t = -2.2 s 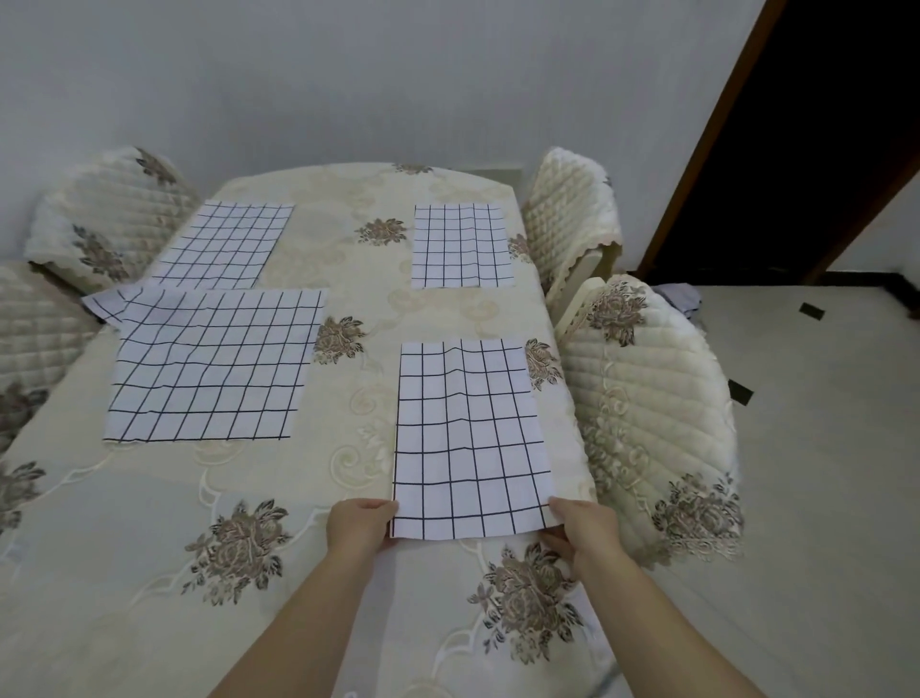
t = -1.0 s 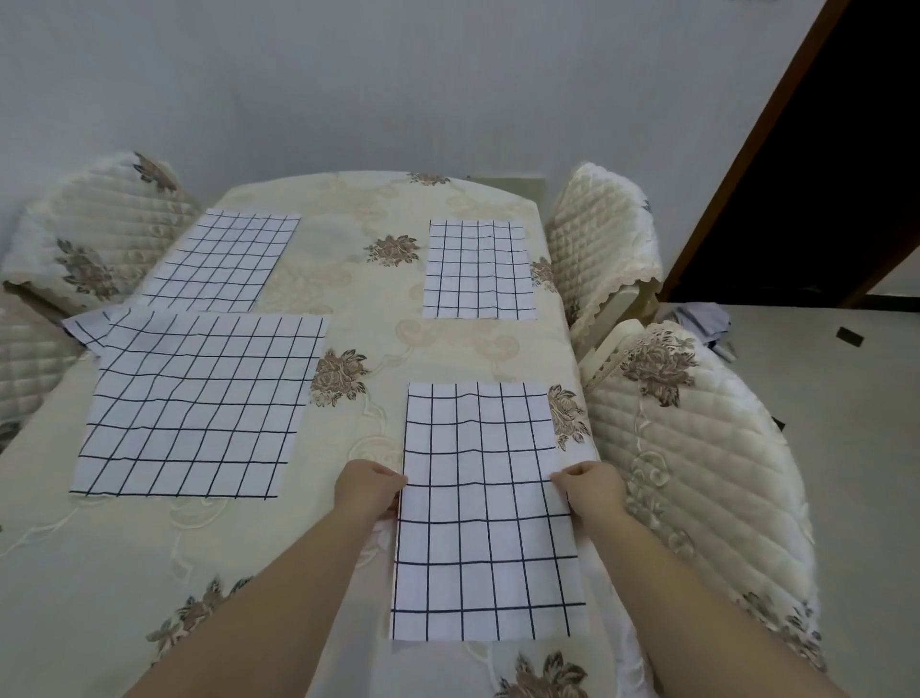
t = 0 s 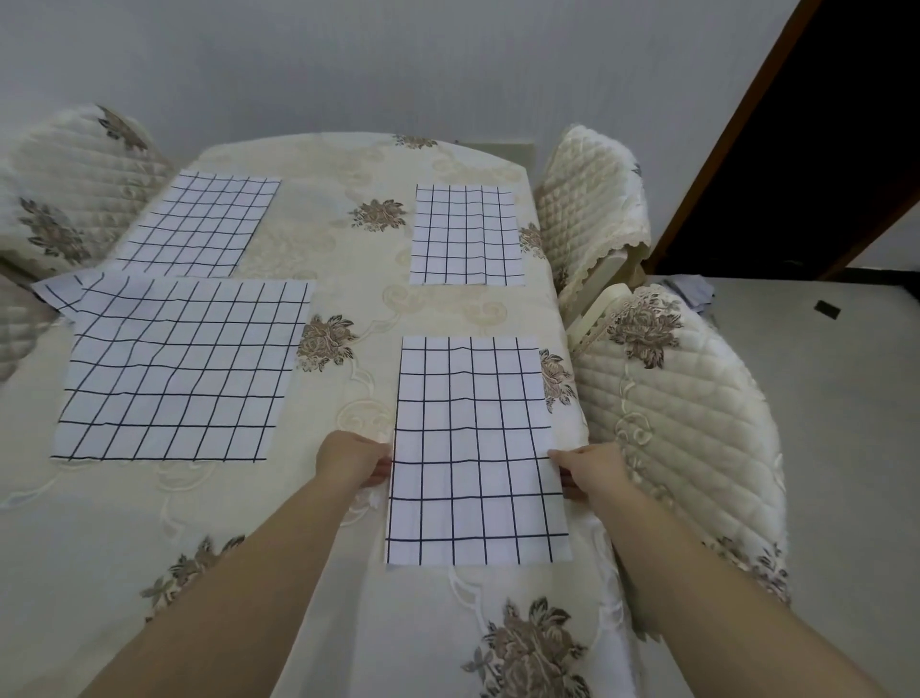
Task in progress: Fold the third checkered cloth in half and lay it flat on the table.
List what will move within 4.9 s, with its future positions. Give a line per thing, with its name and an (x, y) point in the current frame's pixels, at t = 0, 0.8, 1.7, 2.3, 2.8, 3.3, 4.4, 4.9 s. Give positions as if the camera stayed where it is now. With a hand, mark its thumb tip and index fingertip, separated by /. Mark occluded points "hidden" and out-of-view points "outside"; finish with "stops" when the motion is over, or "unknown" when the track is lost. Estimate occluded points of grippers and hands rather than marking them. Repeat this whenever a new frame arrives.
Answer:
left hand: (389, 453)/(387, 460) (383, 533)/(384, 527) (454, 563)/(429, 470) (422, 395)/(424, 389) (450, 417)/(437, 360) (444, 432)/(430, 378) (404, 511)/(385, 471) (213, 607)/(238, 596)
right hand: (544, 460)/(562, 471) (560, 523)/(571, 526) (490, 549)/(507, 465) (472, 404)/(474, 388) (464, 428)/(466, 355) (477, 431)/(490, 376) (523, 505)/(538, 467) (413, 510)/(402, 512)

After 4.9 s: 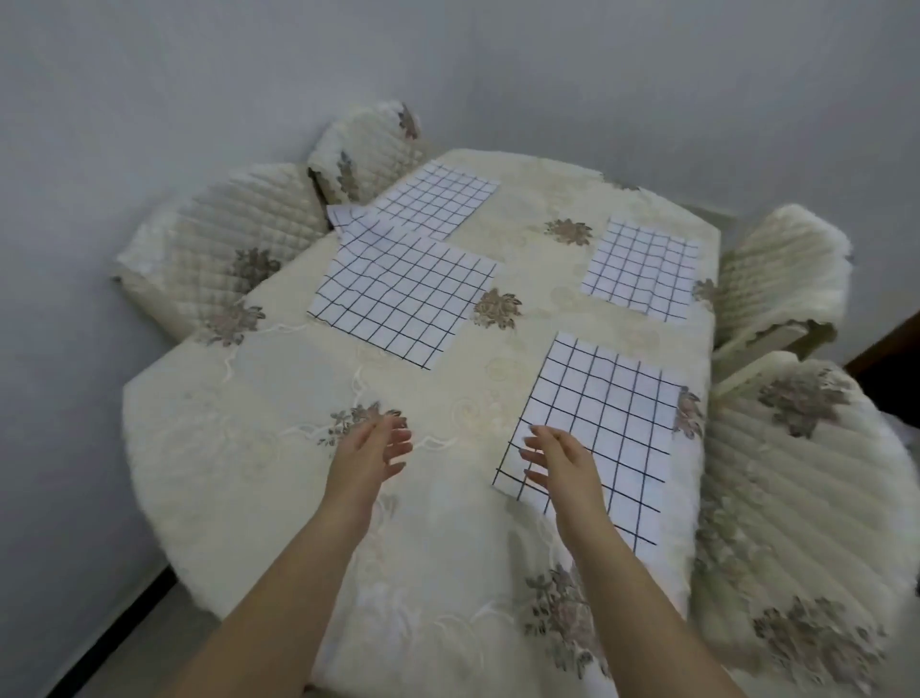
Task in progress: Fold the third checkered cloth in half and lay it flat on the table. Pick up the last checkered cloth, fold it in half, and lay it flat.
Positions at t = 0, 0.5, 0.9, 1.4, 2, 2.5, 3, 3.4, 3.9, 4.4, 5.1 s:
white checkered cloth: (400, 288) (400, 288) (400, 288) (400, 288) (400, 288) (400, 288) (400, 288) (388, 284) (375, 280) (360, 257) (329, 247)
left hand: (393, 422)/(407, 425) (153, 532)/(174, 524) outside/(8, 556) outside (119, 354)/(138, 356) (235, 307)/(243, 311) (370, 332)/(391, 314) (404, 348)/(425, 327) (388, 314)/(383, 315) (343, 256)/(345, 265) (236, 200)/(259, 204)
right hand: (539, 430)/(527, 430) (307, 461)/(299, 461) (160, 489)/(152, 488) (107, 467)/(105, 463) (206, 385)/(201, 381) (302, 357)/(302, 352) (407, 347)/(440, 352) (422, 348)/(415, 347) (408, 320)/(392, 318) (376, 286)/(358, 283) (281, 277)/(287, 273)

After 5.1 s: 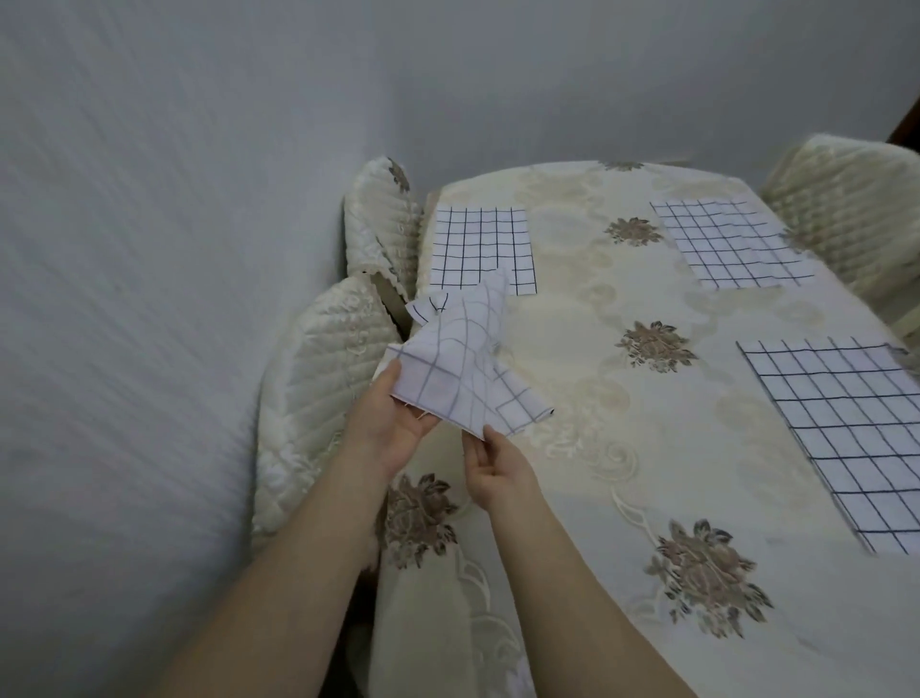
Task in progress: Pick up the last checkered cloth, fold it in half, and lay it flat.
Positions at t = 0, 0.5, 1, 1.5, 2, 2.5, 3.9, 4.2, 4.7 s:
white checkered cloth: (463, 357) (416, 378) (402, 384) (475, 387) (585, 432) (601, 460) (615, 460) (604, 442) (583, 418)
left hand: (402, 361)/(422, 352) (304, 402)/(331, 392) (254, 433)/(279, 424) (312, 433)/(340, 427) (434, 465)/(456, 459) (442, 479)/(453, 474) (597, 491)/(614, 517) (557, 464)/(575, 457) (521, 427)/(541, 408)
right hand: (478, 427)/(470, 418) (482, 435)/(478, 428) (503, 398)/(500, 399) (617, 410)/(612, 409) (839, 528)/(778, 518) (878, 584)/(809, 592) (645, 505)/(601, 483) (597, 538)/(634, 489) (666, 554)/(648, 516)

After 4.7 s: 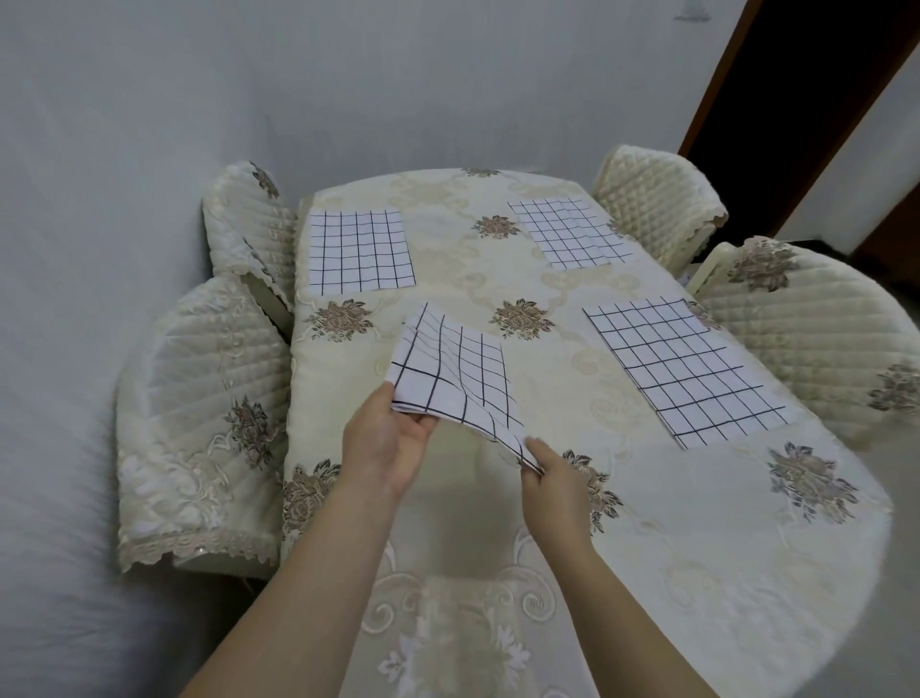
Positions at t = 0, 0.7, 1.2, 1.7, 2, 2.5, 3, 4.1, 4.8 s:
white checkered cloth: (460, 377) (423, 426) (435, 434) (438, 433) (438, 423) (397, 405) (383, 399) (390, 416) (390, 421)
left hand: (400, 384)/(417, 366) (337, 471)/(349, 464) (356, 518)/(367, 505) (358, 450)/(372, 455) (383, 434)/(380, 446) (340, 419)/(326, 426) (326, 414)/(316, 419) (317, 457)/(312, 447) (312, 476)/(305, 462)
right hand: (535, 472)/(520, 446) (491, 469)/(483, 471) (509, 487)/(512, 487) (511, 448)/(508, 458) (495, 425)/(502, 425) (460, 402)/(453, 397) (439, 397)/(441, 410) (470, 437)/(483, 451) (466, 444)/(472, 453)

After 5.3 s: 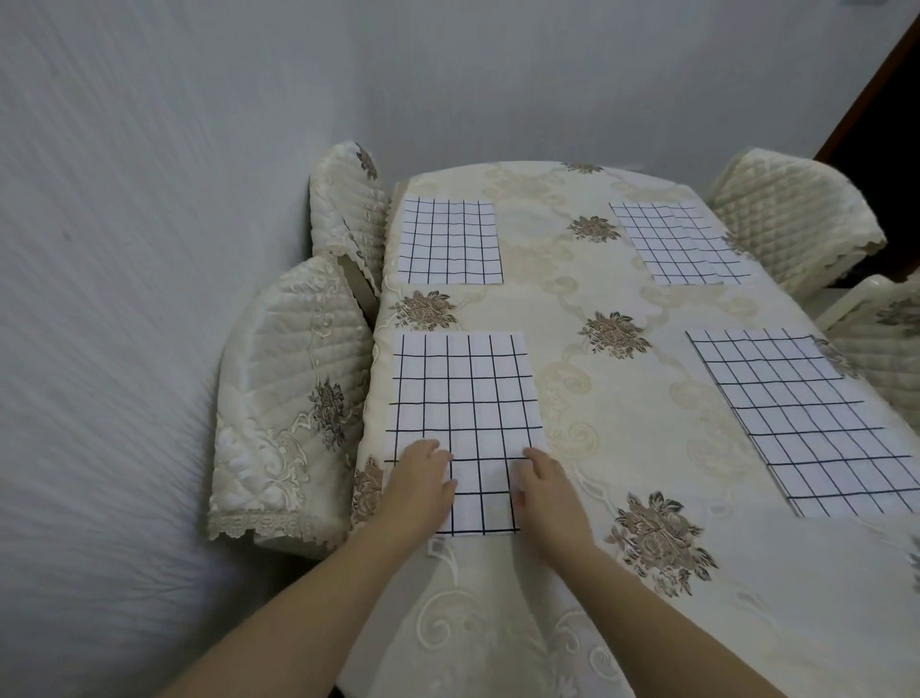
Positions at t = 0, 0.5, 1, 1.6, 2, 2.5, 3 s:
left hand: (452, 469)/(448, 442) (437, 482)/(427, 446) (442, 423)/(427, 396) (455, 358)/(452, 337) (440, 367)/(424, 341) (456, 436)/(440, 400) (448, 495)/(425, 449)
right hand: (524, 494)/(519, 477) (522, 487)/(540, 456) (486, 417)/(495, 388) (463, 363)/(462, 341) (489, 366)/(504, 341) (482, 428)/(492, 394) (479, 496)/(500, 450)

